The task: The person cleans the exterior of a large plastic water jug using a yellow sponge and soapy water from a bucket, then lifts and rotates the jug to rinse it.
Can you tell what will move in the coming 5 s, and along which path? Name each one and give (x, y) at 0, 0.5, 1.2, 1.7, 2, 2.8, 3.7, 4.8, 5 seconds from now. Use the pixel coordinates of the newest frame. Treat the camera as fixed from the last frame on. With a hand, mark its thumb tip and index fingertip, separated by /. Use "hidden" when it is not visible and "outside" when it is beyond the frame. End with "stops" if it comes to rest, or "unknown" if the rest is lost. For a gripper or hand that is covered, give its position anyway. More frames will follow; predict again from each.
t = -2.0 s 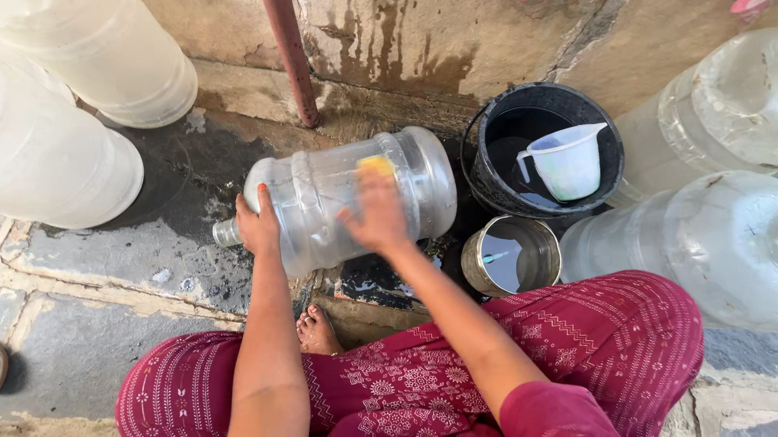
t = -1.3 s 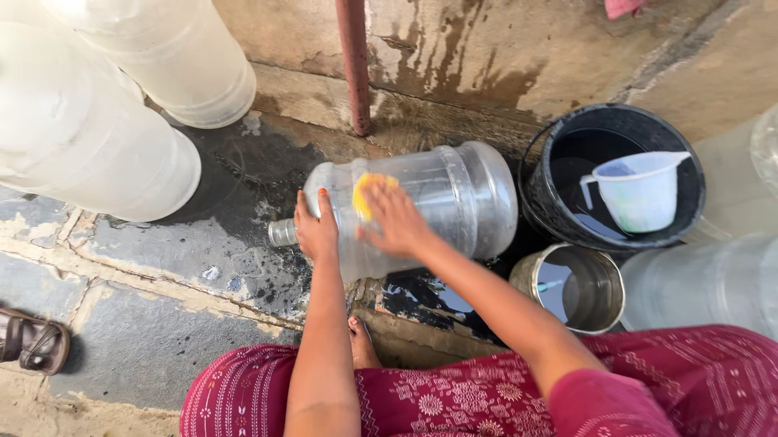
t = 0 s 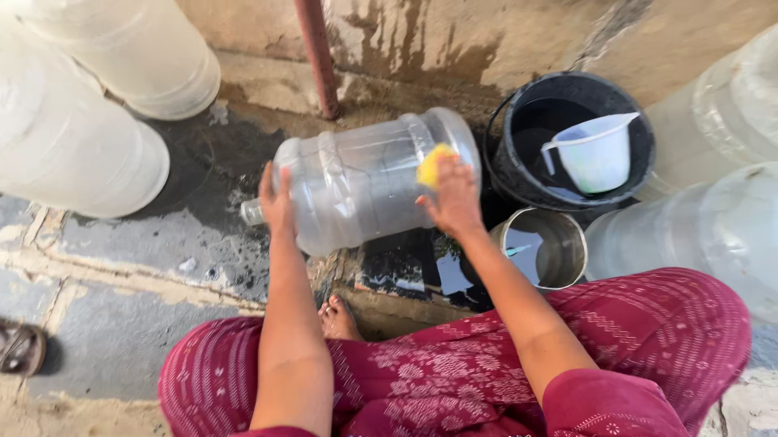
yellow sponge: (435, 166) (479, 142) (423, 121) (435, 149) (351, 201) (485, 157) (340, 166) (363, 220) (452, 182)
left hand: (287, 172)/(270, 162) (305, 175)/(264, 175) (302, 169)/(263, 169) (303, 163)/(265, 163) (307, 162)/(270, 160) (309, 177)/(277, 162) (296, 171)/(279, 159) (290, 158)/(276, 150) (281, 160)/(274, 155)
right hand: (422, 202)/(444, 166) (460, 143)/(481, 149) (393, 135)/(409, 113) (408, 177)/(424, 143) (341, 251)/(350, 206) (455, 154)/(483, 156) (326, 195)/(334, 160) (358, 263)/(359, 223) (428, 213)/(450, 182)

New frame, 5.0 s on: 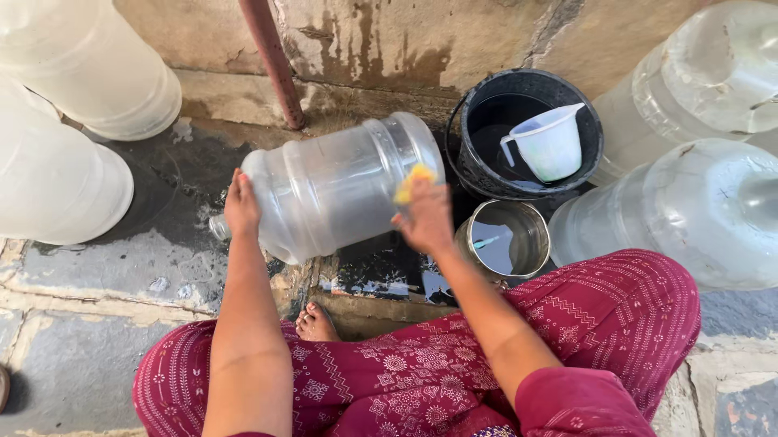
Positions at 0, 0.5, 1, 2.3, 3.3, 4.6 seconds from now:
yellow sponge: (415, 183) (443, 151) (326, 187) (414, 153) (312, 171) (422, 226)
left hand: (243, 173)/(237, 168) (277, 188)/(240, 199) (272, 183)/(230, 196) (259, 197)/(236, 202) (254, 194)/(249, 193) (249, 188)/(223, 195)
right hand: (394, 215)/(413, 184) (424, 147)/(451, 147) (323, 240)/(323, 204) (394, 192)/(411, 154) (304, 207)/(304, 187) (414, 236)/(423, 227)

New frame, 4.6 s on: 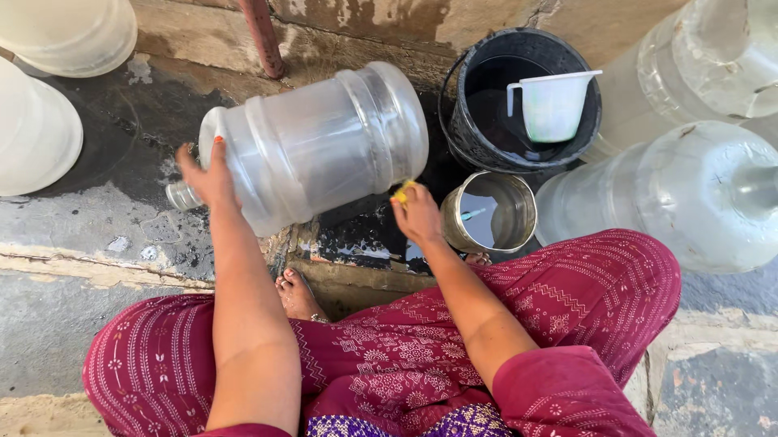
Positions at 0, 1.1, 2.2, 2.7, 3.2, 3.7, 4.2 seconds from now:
large clear plastic water jug: (311, 146) (251, 68) (299, 129) (293, 121) (285, 133) (306, 128) (336, 146)
yellow sponge: (404, 192) (433, 219) stops
left hand: (211, 140)/(181, 145) outside (199, 54)/(153, 8) (198, 54)/(152, 13) (182, 96)/(132, 45) (160, 58)/outside (157, 28)/outside
right hand: (394, 201)/(404, 192) (545, 87)/(515, 50) (560, 142)/(545, 108) (557, 134)/(531, 100) (576, 110)/(492, 106) (511, 123)/(472, 116) (512, 148)/(489, 133)

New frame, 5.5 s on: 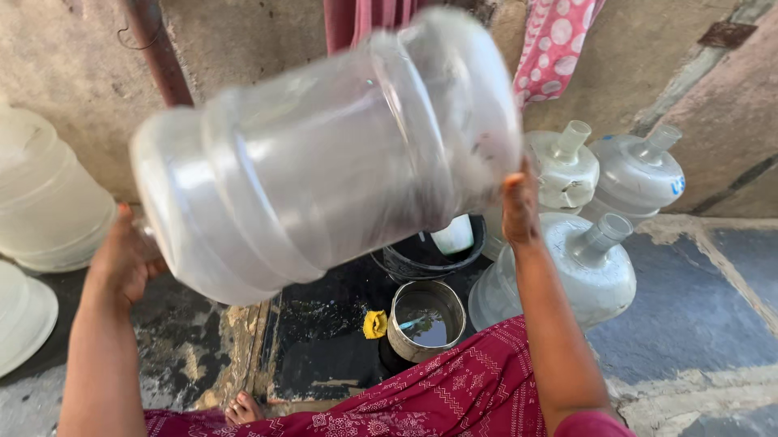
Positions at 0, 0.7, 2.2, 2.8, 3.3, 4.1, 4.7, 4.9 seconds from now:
large clear plastic water jug: (328, 164) (374, 165) (357, 263) (358, 187) (343, 269) (345, 204) (341, 154) (358, 193)
left hand: (123, 211)/(161, 219) (132, 198)/(132, 198) (199, 231)/(203, 283) (134, 203)/(137, 211) (176, 228)/(177, 267) (155, 211)/(166, 226) (117, 222)/(90, 193) (136, 204)/(139, 216)
right hand: (513, 185)/(501, 145) (563, 202)/(553, 167) (470, 209)/(469, 226) (514, 199)/(485, 182) (452, 213)/(452, 222) (521, 196)/(493, 181) (558, 199)/(527, 173) (522, 201)/(497, 178)

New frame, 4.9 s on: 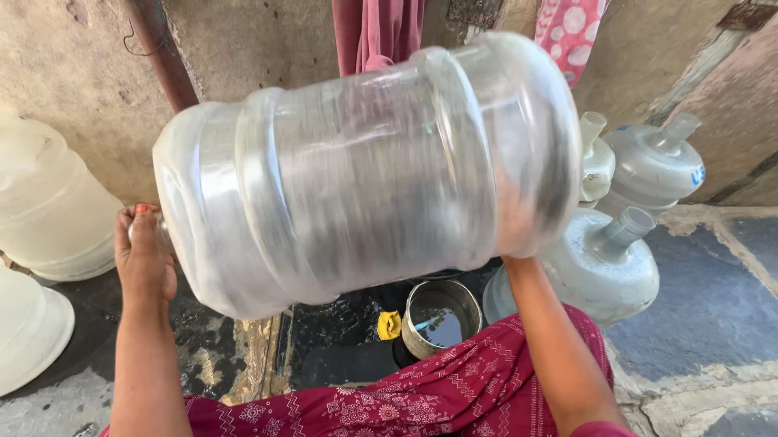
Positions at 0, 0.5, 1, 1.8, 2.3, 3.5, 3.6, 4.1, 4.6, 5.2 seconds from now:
large clear plastic water jug: (362, 180) (355, 262) (354, 171) (349, 232) (357, 175) (377, 186) (370, 204) (372, 154) (357, 195) (385, 138)
left hand: (142, 200)/(146, 211) (201, 244)/(197, 291) (125, 206)/(119, 191) (180, 224)/(171, 234) (146, 210)/(156, 207) (179, 198)/(190, 205) (192, 206)/(200, 234) (162, 202)/(154, 180) (180, 215)/(189, 226) (150, 210)/(146, 187)
right hand: (535, 181)/(508, 159) (474, 195)/(465, 207) (543, 178)/(516, 153) (475, 196)/(473, 193) (534, 185)/(513, 162) (553, 192)/(510, 177) (536, 189)/(493, 186) (561, 193)/(535, 172) (531, 191)/(502, 181) (612, 196)/(570, 152)

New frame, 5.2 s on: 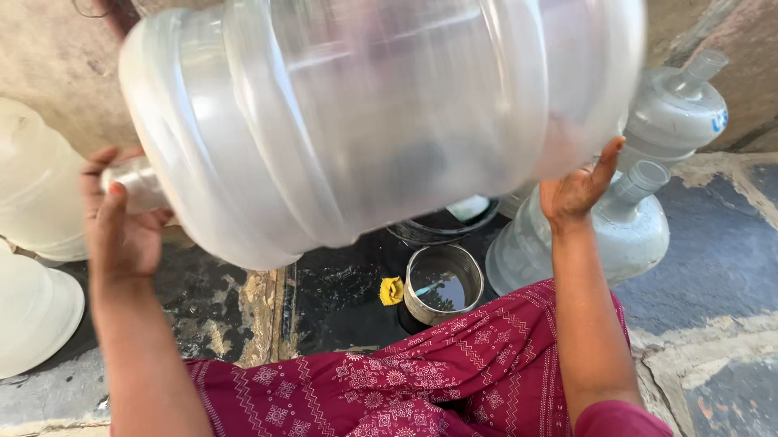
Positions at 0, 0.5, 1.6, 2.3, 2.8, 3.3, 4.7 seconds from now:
large clear plastic water jug: (371, 103) (359, 178) (371, 200) (376, 144) (364, 241) (383, 140) (336, 153)
left hand: (122, 193)/(116, 168) (162, 190)/(190, 217) (182, 191)/(208, 226) (144, 179)/(157, 176) (194, 201)/(198, 240) (152, 185)/(144, 177) (138, 210)/(122, 190)
right hand: (628, 160)/(581, 110) (540, 147)/(492, 147) (502, 148)/(488, 160) (557, 147)/(534, 126) (476, 177)/(479, 188) (571, 149)/(552, 125) (529, 151)/(480, 162)

